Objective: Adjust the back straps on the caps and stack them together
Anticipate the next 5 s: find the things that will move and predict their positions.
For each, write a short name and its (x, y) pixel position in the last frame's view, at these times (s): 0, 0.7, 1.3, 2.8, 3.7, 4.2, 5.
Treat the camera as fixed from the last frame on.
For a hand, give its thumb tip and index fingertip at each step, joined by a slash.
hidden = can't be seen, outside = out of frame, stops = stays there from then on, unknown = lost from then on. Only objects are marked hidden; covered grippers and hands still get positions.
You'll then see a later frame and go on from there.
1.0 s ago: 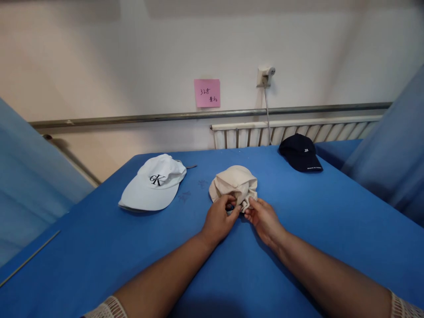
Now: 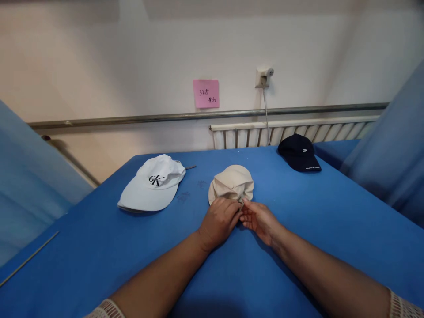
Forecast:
beige baseball cap: (232, 184) (232, 184) (232, 189) (242, 202) (244, 210) (237, 203) (237, 191)
left hand: (239, 213)/(242, 209) (233, 208)/(238, 204) (219, 193)/(221, 192) (214, 193)/(218, 195) (217, 209)/(216, 211) (200, 190)/(200, 194) (204, 194)/(202, 193)
right hand: (242, 199)/(240, 208) (240, 204)/(242, 205) (243, 208)/(242, 203) (265, 181)/(257, 187) (269, 188)/(269, 185) (264, 187)/(262, 188) (269, 188)/(268, 188)

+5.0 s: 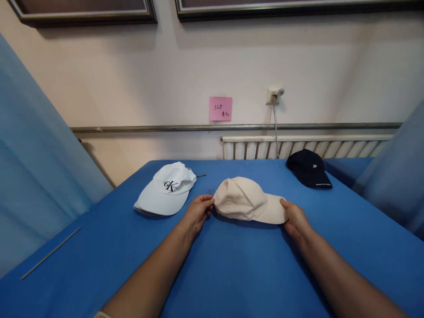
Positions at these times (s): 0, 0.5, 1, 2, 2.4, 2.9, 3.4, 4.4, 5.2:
beige baseball cap: (246, 201) (244, 201) (242, 203) (367, 217) (363, 215) (365, 217) (367, 220) stops
white cap with CK logo: (168, 188) (168, 188) (168, 188) (168, 188) (168, 188) (168, 188) (168, 188) (205, 177) (233, 227)
left hand: (216, 200)/(213, 199) (212, 195)/(210, 193) (212, 196)/(213, 197) (225, 205)/(225, 205) (225, 207)/(226, 207) (227, 209)/(228, 208) (220, 210)/(224, 208) (191, 187)/(181, 174) (205, 190)/(202, 189)
right hand: (279, 200)/(278, 200) (276, 202)/(274, 201) (273, 200)/(272, 202) outside (410, 249)/(414, 245) unknown

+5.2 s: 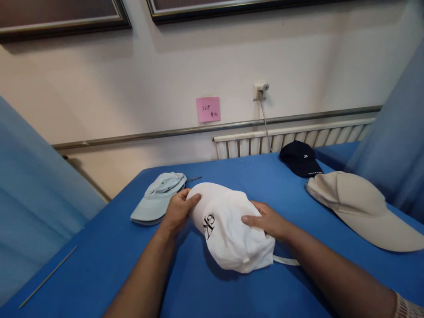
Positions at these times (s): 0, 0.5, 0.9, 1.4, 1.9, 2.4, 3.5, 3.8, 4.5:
white cap with CK logo: (231, 228) (251, 204) (235, 197) (233, 196) (223, 192) stops
left hand: (199, 195)/(197, 194) (234, 210)/(229, 210) (217, 194)/(215, 200) (222, 207)/(223, 201) (235, 213)/(238, 212) (233, 213)/(236, 212) (234, 217)/(235, 222) stops
right hand: (243, 214)/(237, 205) (266, 184)/(264, 187) (255, 193)/(257, 191) (253, 203)/(254, 197) (246, 207)/(247, 202) (241, 216)/(241, 216) (245, 208)/(245, 208) (242, 208)/(244, 209) (241, 211)/(243, 209)

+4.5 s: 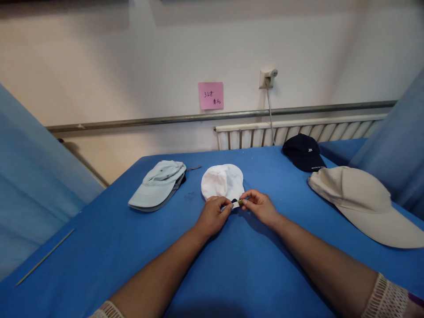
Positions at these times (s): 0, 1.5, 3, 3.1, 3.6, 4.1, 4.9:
left hand: (233, 206)/(233, 210) (235, 207)/(234, 204) (234, 205)/(236, 203) (234, 204)/(233, 200) (233, 203)/(230, 194) (235, 201)/(232, 194) (234, 200)/(228, 194)

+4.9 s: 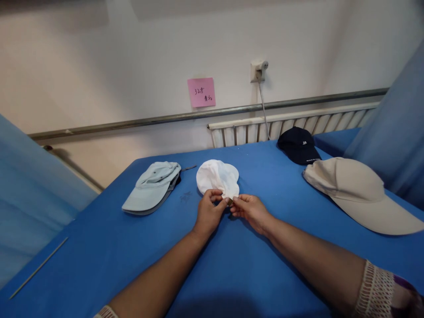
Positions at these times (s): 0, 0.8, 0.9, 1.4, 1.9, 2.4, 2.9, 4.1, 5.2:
white cap with CK logo: (217, 178) (218, 178) (218, 178) (218, 179) (219, 183) (213, 186) (206, 206) (224, 184) (221, 182)
left hand: (228, 199)/(222, 193) (234, 205)/(231, 201) (234, 205)/(232, 202) (231, 206)/(232, 199) (216, 198)/(213, 189) (195, 194)/(195, 189) (198, 196)/(191, 199) (207, 190)/(208, 189) (197, 188)/(204, 186)
right hand: (232, 198)/(231, 203) (234, 195)/(235, 202) (234, 195)/(235, 202) (236, 196)/(239, 200) (236, 200)/(238, 198) (233, 212)/(235, 207) (253, 183)/(255, 180) (250, 186)/(246, 185) (248, 186)/(247, 183)

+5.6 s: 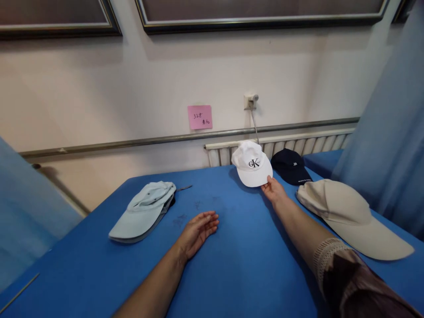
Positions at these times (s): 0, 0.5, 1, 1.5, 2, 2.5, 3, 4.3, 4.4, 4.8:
white cap with CK logo: (251, 163) (256, 169) (258, 175) stops
pale blue baseball cap: (144, 209) (144, 209) (144, 209) (144, 209) (147, 209) (205, 226) (213, 241) (228, 210) (225, 209) (222, 207)
left hand: (212, 217)/(213, 213) (214, 218)/(216, 214) (216, 221)/(216, 217) (147, 211)/(143, 204) (137, 210)/(138, 210) (169, 206)/(172, 204) (191, 208)/(193, 210) (239, 258)/(237, 257) (225, 247)/(223, 249) (216, 249)/(216, 241)

